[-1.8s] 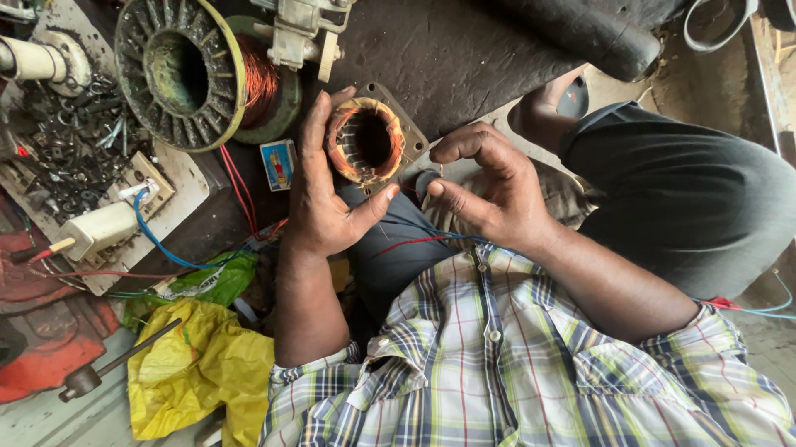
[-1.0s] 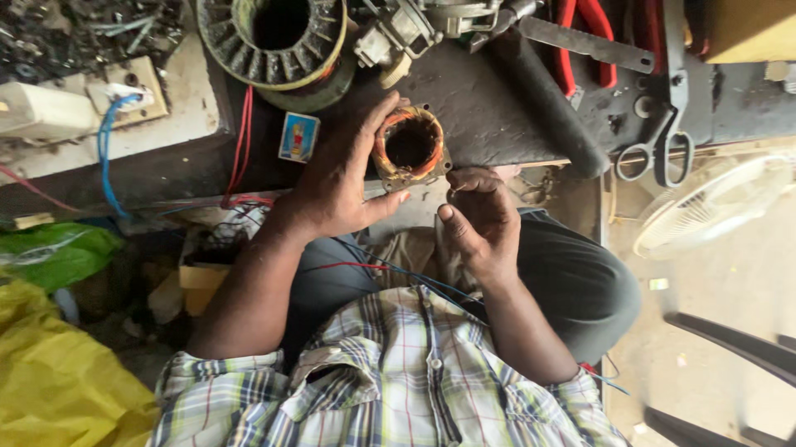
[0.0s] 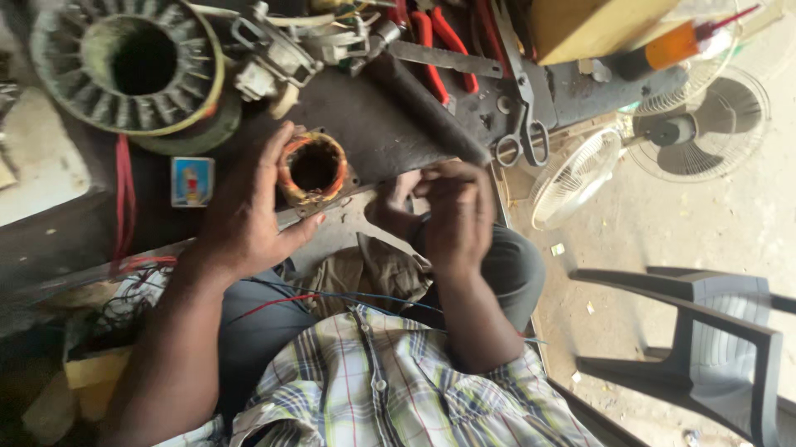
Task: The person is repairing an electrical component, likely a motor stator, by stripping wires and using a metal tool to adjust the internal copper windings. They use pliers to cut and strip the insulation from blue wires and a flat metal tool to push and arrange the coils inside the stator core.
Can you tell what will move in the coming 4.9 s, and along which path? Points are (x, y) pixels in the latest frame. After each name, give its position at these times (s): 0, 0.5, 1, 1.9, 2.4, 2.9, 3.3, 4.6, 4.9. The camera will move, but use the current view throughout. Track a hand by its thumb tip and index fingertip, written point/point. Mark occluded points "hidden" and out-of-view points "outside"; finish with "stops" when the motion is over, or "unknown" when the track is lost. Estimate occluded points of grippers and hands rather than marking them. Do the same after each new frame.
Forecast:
copper-wound motor stator: (313, 169) (297, 176) (303, 166) (308, 139) (313, 139) (336, 144) (324, 163) (336, 72) (335, 73)
pair of blue test wires: (410, 304) (410, 304) (410, 304) (410, 304) (410, 304) (410, 304) (499, 320) (497, 282) (482, 290)
left hand: (322, 215)/(286, 124) (317, 219)/(275, 128) (317, 215)/(279, 125) (323, 192)/(280, 96) (333, 190)/(289, 93) (339, 188)/(299, 108) (321, 196)/(283, 131) (345, 112)/outside (344, 113)/outside
right hand: (470, 188)/(447, 172) (455, 152)/(466, 130) (455, 97)/(472, 68) unknown

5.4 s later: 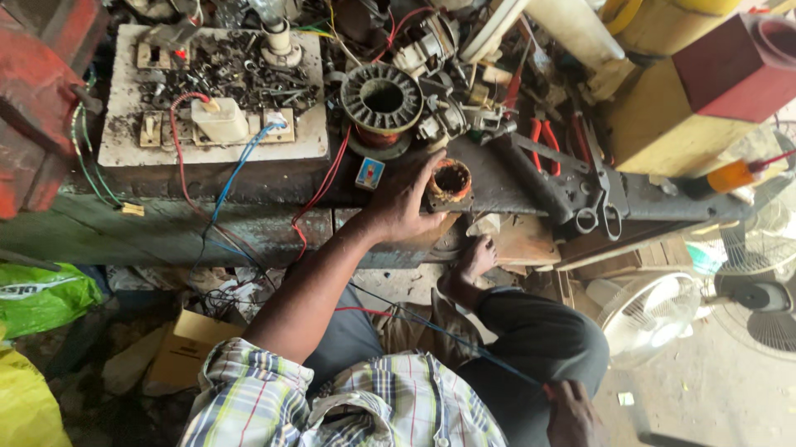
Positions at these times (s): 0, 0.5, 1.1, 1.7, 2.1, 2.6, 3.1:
copper-wound motor stator: (449, 183) (448, 198) (453, 210) (442, 200) (421, 203) stops
pair of blue test wires: (532, 381) (554, 370) (518, 328) (524, 313) (538, 301) (543, 293) (534, 308)
small orange-handled tool: (549, 391) (563, 399) (539, 360) (520, 343) (526, 339) (539, 343) (540, 348)
left hand: (441, 214)/(439, 150) (449, 232)/(444, 175) (449, 239)/(442, 180) (443, 229)/(439, 170) (437, 222)/(447, 180) (496, 126)/(490, 124) (546, 100)/(545, 94)
right hand: (551, 394)/(552, 387) (564, 405)/(565, 386) (539, 359)/(538, 344) (517, 346)/(522, 329) (524, 338)/(527, 323) (534, 341)/(538, 324) (535, 347)/(538, 333)

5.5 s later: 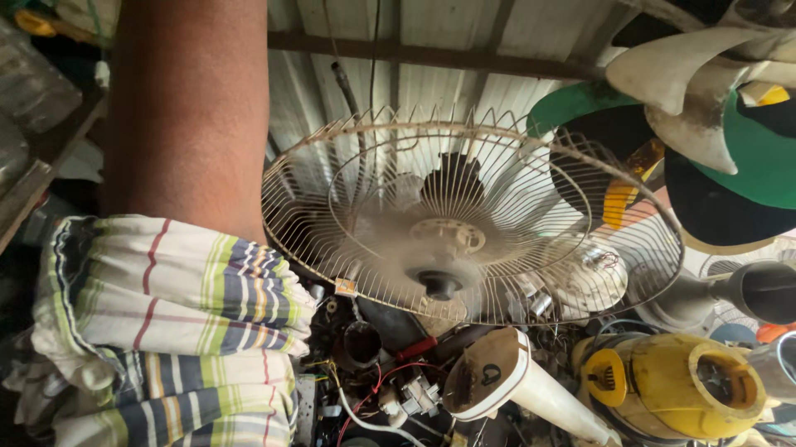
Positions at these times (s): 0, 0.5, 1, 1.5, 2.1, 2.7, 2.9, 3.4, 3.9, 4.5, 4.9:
red-handled screwdriver: hidden hidden hidden outside (490, 428) hidden hidden hidden hidden (465, 439) (465, 439)
left hand: (401, 332)/(407, 323) (392, 403)/(401, 393) outside outside outside/(473, 438) outside outside outside outside outside outside

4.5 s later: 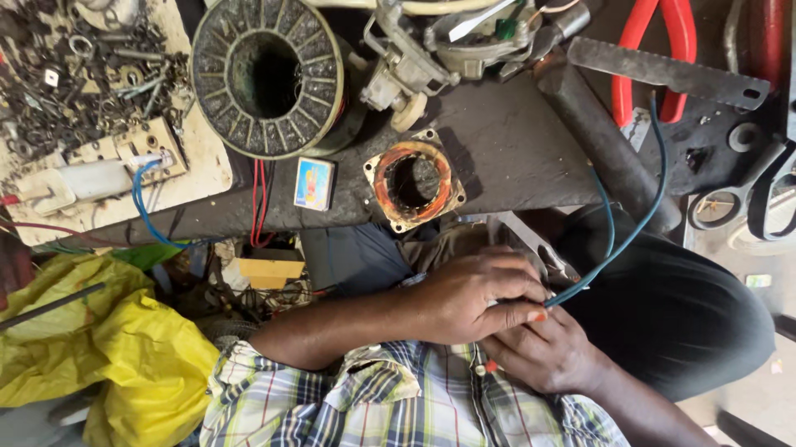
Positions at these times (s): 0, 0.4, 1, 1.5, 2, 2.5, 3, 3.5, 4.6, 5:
pair of blue test wires: (551, 302) (557, 307) (538, 309) (547, 323) (561, 305) (517, 305) (449, 284) (347, 151) (325, 180) (335, 224)
flat metal saw blade: (668, 73) (668, 73) (668, 73) (668, 73) (668, 73) (668, 73) (668, 73) (668, 73) (627, 70) (648, 252)
small orange-handled tool: (491, 366) (574, 387) (636, 308) (619, 325) (573, 330) (592, 328) (496, 334) (732, 111) (682, 64) (665, 47)
blue matchbox: (313, 184) (313, 184) (313, 184) (313, 184) (313, 184) (313, 184) (313, 184) hidden (322, 165) (296, 195)
left hand: (538, 318)/(541, 299) (545, 328)/(546, 306) (527, 330)/(519, 311) (534, 352)/(526, 317) (546, 330)/(542, 307) (487, 326)/(501, 300) (441, 307)/(444, 291) (365, 144)/(341, 145) (348, 185)/(320, 183) (371, 204)/(354, 222)
right hand: (494, 350)/(483, 337) (534, 351)/(563, 342) (609, 312)/(592, 283) (571, 326)/(566, 308) (522, 317)/(536, 314) (539, 311)/(545, 302) (452, 316)/(476, 286) (669, 119)/(716, 91) (688, 65)/(684, 43) (702, 206)/(712, 177)

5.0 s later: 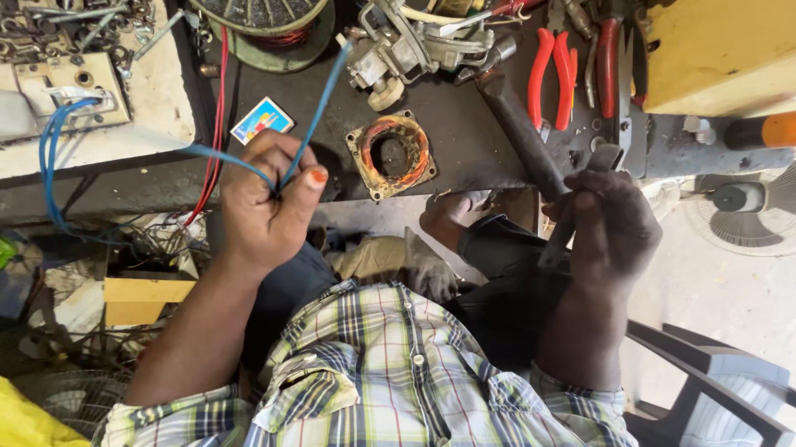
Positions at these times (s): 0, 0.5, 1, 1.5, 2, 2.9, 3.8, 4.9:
copper-wound motor stator: (392, 155) (392, 155) (380, 164) (372, 169) (374, 170) (371, 174) (368, 179) (372, 174)
pair of blue test wires: (277, 189) (288, 163) (297, 164) (300, 168) (307, 169) (321, 170) stops
flat metal saw blade: (578, 205) (602, 231) (509, 263) (459, 256) (406, 193) (347, 144) stops
left hand: (321, 170)/(296, 190) (339, 150)/(303, 175) (344, 151)/(322, 165) (345, 154)/(305, 179) (352, 157)/(315, 182) (365, 164)/(323, 186) (372, 168)/(327, 190) (377, 171)/(329, 183)
right hand: (588, 194)/(595, 173) (624, 244)/(614, 190) (487, 218)/(493, 207) (490, 268)/(502, 209) (465, 187)/(486, 131) (422, 156)/(428, 147) (429, 155)/(437, 146) (426, 154)/(440, 153)

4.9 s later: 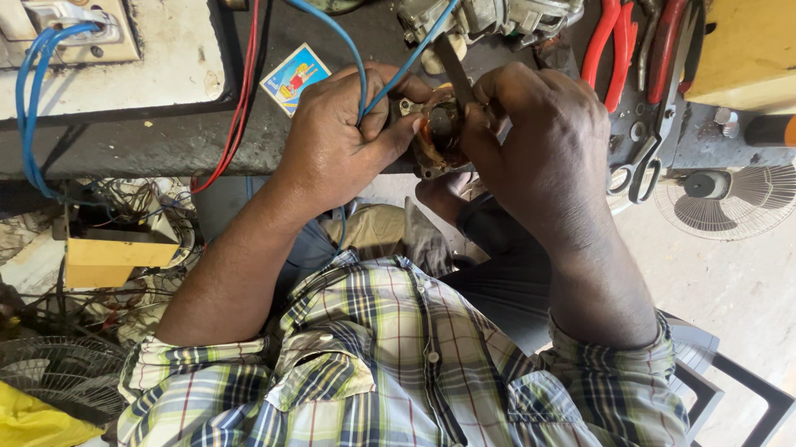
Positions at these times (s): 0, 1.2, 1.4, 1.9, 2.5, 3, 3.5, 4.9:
pair of blue test wires: (362, 117) (363, 119) (365, 116) (355, 119) (342, 119) (345, 120) (360, 115) (369, 114)
flat metal saw blade: (461, 84) (538, 112) (587, 135) (628, 134) (618, 140) (545, 125) (538, 131) (537, 136)
left hand: (420, 123)/(364, 133) (424, 128)/(395, 118) (418, 131)/(406, 112) (408, 127)/(360, 134) (394, 124)/(351, 132) (401, 122)/(384, 118) (412, 121)/(388, 120) (424, 125)/(413, 105)
right hand: (479, 109)/(496, 109) (557, 112)/(568, 80) (602, 140)/(602, 115) (589, 133)/(601, 139) (543, 135)/(551, 133) (487, 110)/(509, 103) (483, 110)/(512, 104) (483, 108)/(507, 99)

